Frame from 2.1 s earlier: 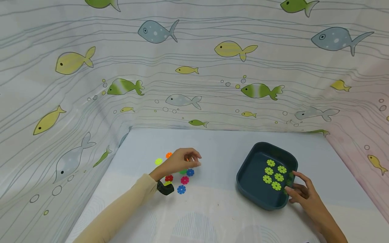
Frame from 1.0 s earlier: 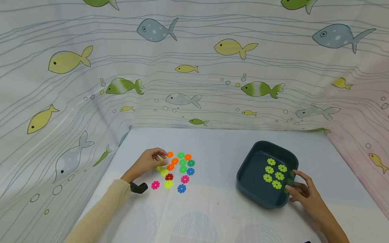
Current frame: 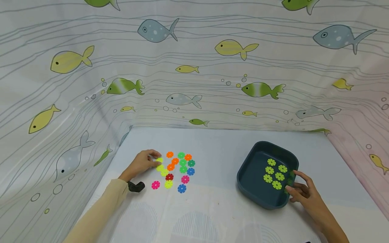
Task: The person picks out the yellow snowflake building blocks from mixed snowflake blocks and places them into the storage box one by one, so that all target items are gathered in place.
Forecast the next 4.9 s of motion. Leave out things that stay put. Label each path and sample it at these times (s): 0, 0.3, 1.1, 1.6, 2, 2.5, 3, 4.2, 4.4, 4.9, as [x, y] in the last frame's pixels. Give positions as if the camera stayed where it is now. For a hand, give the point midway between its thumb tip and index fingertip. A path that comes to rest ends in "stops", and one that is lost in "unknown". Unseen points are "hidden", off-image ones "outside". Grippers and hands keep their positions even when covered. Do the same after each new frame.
yellow snowflake block: [159, 161] [159, 161] [158, 160] [158, 159] [161, 156] [172, 155] [185, 154] [218, 161] [224, 163] [237, 164]
left hand: [156, 160] [157, 162] [156, 162] [155, 161] [159, 157] [169, 156] [182, 156] [216, 163] [222, 165] [235, 167]

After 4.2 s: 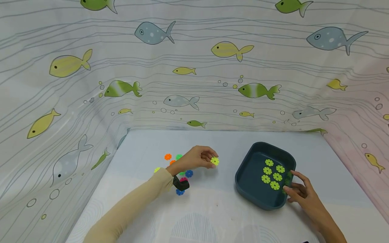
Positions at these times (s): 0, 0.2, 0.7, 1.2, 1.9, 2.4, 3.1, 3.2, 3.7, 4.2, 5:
yellow snowflake block: [215, 161] [220, 163] [233, 164] [244, 168] [257, 175] [262, 175] [273, 174] [273, 174] [273, 178] [273, 185] [273, 192]
left hand: [213, 163] [218, 165] [231, 167] [242, 170] [256, 177] [262, 178] [273, 177] [274, 177] [274, 181] [273, 190] [272, 195]

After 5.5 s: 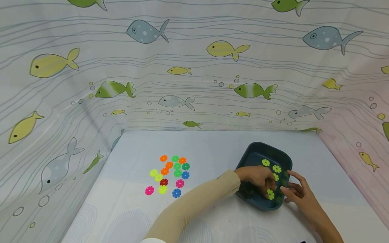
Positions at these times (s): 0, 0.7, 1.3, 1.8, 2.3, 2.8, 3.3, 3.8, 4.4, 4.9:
left hand: [268, 196] [271, 195] [271, 188] [258, 174] [239, 169] [218, 166] [203, 167] [187, 166] [172, 165] [162, 164]

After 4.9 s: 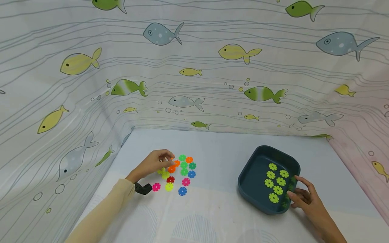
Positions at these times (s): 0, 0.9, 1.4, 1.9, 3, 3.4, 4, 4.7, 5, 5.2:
yellow snowflake block: [161, 171] [161, 171] [161, 170] [161, 168] [163, 167] [169, 162] [184, 160] [204, 162] [213, 164] [219, 163]
left hand: [170, 162] [158, 170] [158, 171] [157, 170] [159, 167] [165, 163] [182, 162] [202, 164] [211, 165] [216, 164]

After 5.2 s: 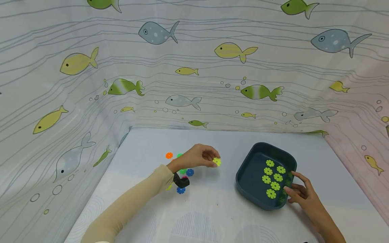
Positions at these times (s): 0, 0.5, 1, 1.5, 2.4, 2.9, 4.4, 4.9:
yellow snowflake block: [217, 162] [233, 163] [249, 167] [258, 173] [269, 175] [269, 181] [269, 183] [265, 184]
left hand: [215, 163] [231, 165] [247, 168] [257, 174] [269, 178] [269, 183] [268, 186] [264, 188]

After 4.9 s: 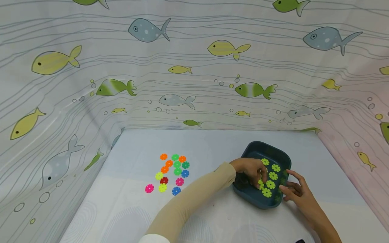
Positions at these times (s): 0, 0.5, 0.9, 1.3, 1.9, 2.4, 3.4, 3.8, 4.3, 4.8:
left hand: [260, 187] [257, 188] [258, 187] [262, 179] [254, 168] [238, 166] [203, 169] [190, 171] [176, 172] [167, 171]

